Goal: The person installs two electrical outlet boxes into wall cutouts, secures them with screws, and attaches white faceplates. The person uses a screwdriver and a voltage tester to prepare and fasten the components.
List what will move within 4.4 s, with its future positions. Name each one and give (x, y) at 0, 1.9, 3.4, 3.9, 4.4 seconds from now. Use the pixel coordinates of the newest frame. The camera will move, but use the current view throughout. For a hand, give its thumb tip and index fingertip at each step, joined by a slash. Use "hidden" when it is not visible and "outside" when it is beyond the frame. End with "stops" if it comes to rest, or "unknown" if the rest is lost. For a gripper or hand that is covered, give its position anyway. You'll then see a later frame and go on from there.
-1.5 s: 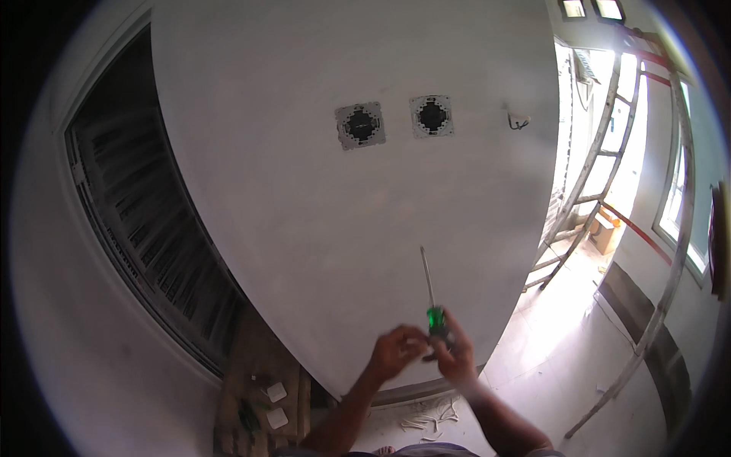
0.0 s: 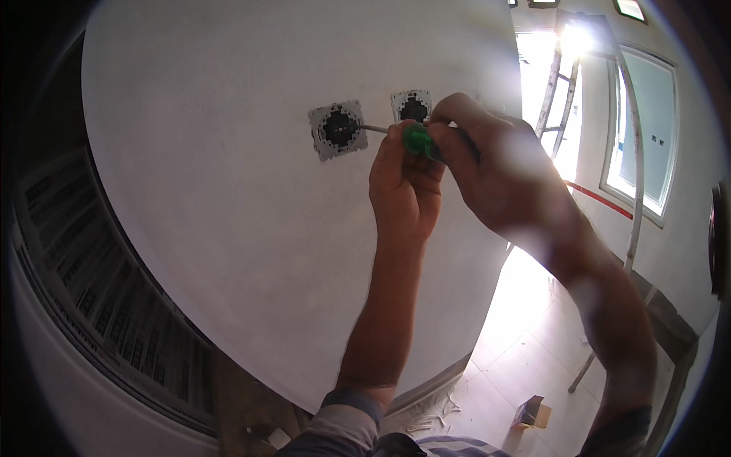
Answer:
green and black screwdriver: (416, 138) (405, 136) (394, 160) (390, 147) (381, 145)
left hand: (388, 130)/(412, 123) (388, 140)/(411, 126) (383, 162)/(390, 149) (368, 150)/(394, 140) (363, 151)/(397, 128)
right hand: (440, 136)/(442, 126) (435, 163)/(425, 132) (428, 200)/(424, 155) (414, 171)/(412, 139) (409, 194)/(396, 154)

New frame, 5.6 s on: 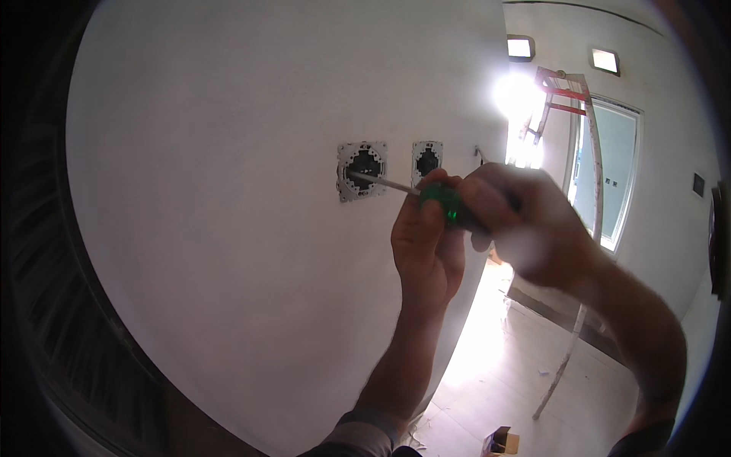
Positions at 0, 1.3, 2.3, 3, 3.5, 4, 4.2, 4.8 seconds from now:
green and black screwdriver: (436, 200) (427, 201) (454, 227) (430, 216) (450, 199) (451, 194) (456, 189) (480, 211)
left hand: (426, 205)/(438, 174) (419, 213)/(441, 181) (391, 187)/(401, 180) (379, 180)/(388, 171) (421, 205)/(439, 187) (432, 212)/(437, 168) (438, 201)/(442, 173) (449, 190)/(456, 185)
right hand: (462, 231)/(463, 208) (472, 249)/(462, 207) (476, 257)/(489, 238) (455, 242)/(461, 225) (480, 233)/(473, 206) (483, 223)/(475, 206) (479, 206)/(477, 192) (505, 231)/(507, 216)

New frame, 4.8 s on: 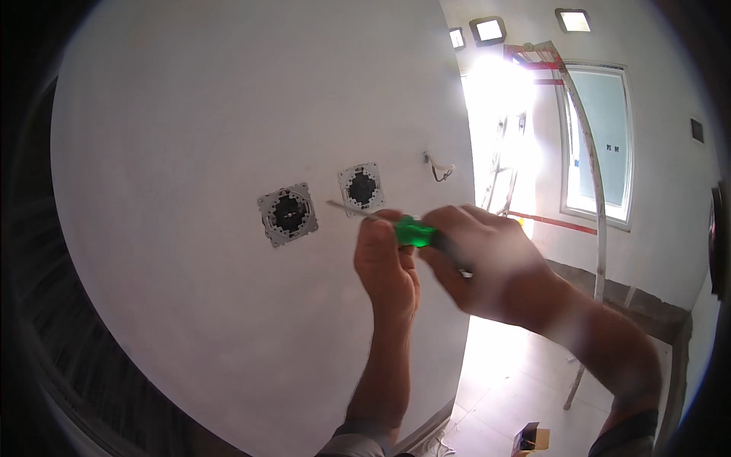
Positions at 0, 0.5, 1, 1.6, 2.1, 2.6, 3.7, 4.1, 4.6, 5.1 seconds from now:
green and black screwdriver: (409, 231) (441, 220) (428, 215) (431, 191) (427, 193) (432, 192) (434, 200) (432, 190) (431, 199) (429, 193)
left hand: (376, 215)/(389, 205) (400, 197)/(403, 191) (389, 195)/(392, 187) (417, 195)/(429, 178) (414, 189)/(428, 180) (419, 191)/(422, 179) (418, 196)/(411, 177) (412, 195)/(409, 179) (415, 202)/(415, 180) (405, 185)/(411, 174)
right hand: (430, 250)/(434, 233) (458, 237)/(460, 219) (449, 232)/(448, 219) (450, 204)/(451, 186) (451, 214)/(452, 195) (450, 214)/(448, 192) (450, 217)/(447, 196) (456, 213)/(459, 193) (447, 228)/(440, 207) (441, 215)/(439, 189)

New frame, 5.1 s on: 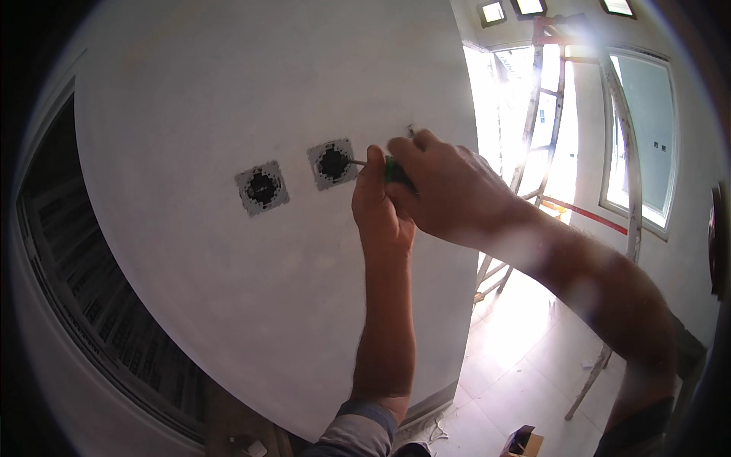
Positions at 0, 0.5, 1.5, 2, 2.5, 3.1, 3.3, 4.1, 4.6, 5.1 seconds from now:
green and black screwdriver: (391, 169) (402, 195) (377, 194) (364, 189) (385, 183) (367, 184) (361, 176) (361, 175) (352, 173) (415, 225)
left hand: (364, 161)/(381, 149) (380, 185)/(384, 171) (356, 185)/(368, 167) (339, 178)/(353, 165) (368, 186)/(374, 166) (355, 181)/(365, 158) (353, 182)/(366, 157) (340, 174)/(359, 159) (337, 168)/(351, 164) (372, 192)/(381, 189)
right hand: (395, 193)/(399, 165) (406, 214)/(413, 192) (389, 190)/(392, 198) (372, 227)/(359, 199) (412, 221)/(382, 198) (378, 205)/(374, 174) (383, 197)/(362, 171) (364, 193)/(359, 157) (367, 195)/(341, 170) (424, 254)/(412, 216)

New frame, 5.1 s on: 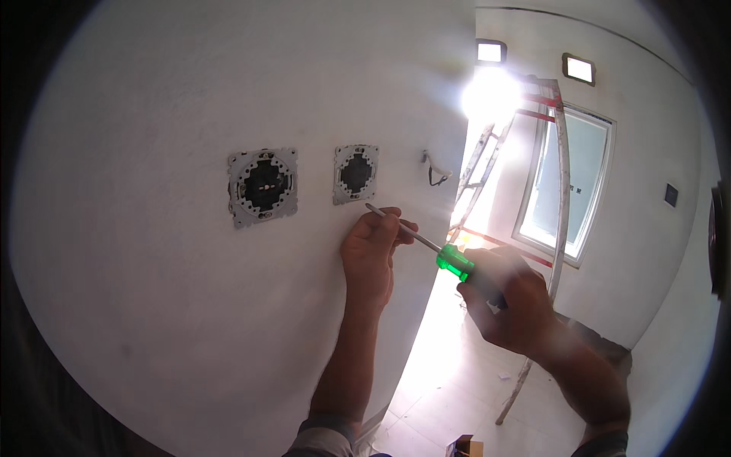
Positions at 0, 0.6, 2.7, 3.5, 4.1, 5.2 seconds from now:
green and black screwdriver: (451, 259) (444, 251) (449, 206) (448, 200) (453, 183) (399, 204)
left hand: (386, 216)/(395, 214) (379, 211)/(389, 203) (400, 160)/(406, 159) (395, 161)/(404, 160) (391, 162)/(411, 154) (316, 168)/(329, 165)
right hand: (465, 290)/(469, 252) (463, 282)/(457, 247) (463, 237)/(466, 199) (469, 225)/(465, 210) (481, 213)/(477, 177) (428, 247)/(429, 223)

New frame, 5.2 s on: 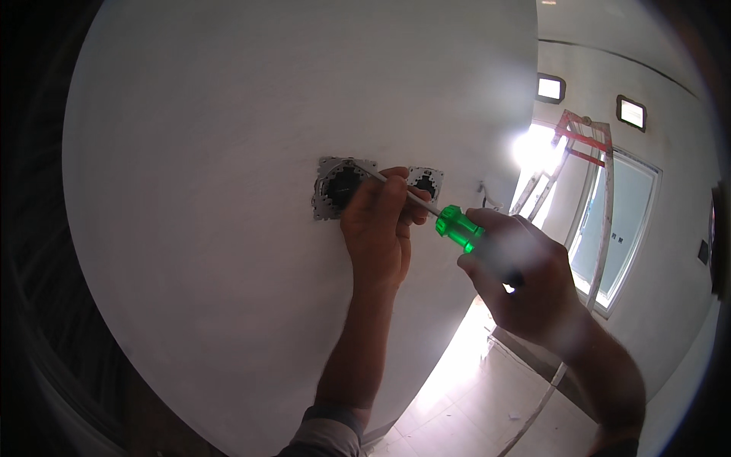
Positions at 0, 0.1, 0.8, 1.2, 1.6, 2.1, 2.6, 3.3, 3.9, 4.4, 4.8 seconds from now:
green and black screwdriver: (453, 224) (453, 228) (451, 206) (446, 215) (451, 210) (452, 232) (433, 284) (428, 272) (441, 273) outside outside
left hand: (390, 183)/(400, 182) (391, 184)/(400, 186) (376, 180)/(390, 168) (384, 191)/(407, 168) (382, 180)/(406, 174) (381, 192)/(406, 195) (378, 236)/(394, 244) (360, 234)/(387, 223) (373, 244)/(394, 244) outside outside
right hand: (471, 264)/(475, 243) (469, 267)/(473, 240) (488, 248)/(469, 212) (475, 255)/(463, 211) (481, 254)/(465, 195) (471, 276)/(479, 235) (443, 321)/(447, 279) (442, 323)/(430, 282) (454, 306)/(451, 279) outside outside

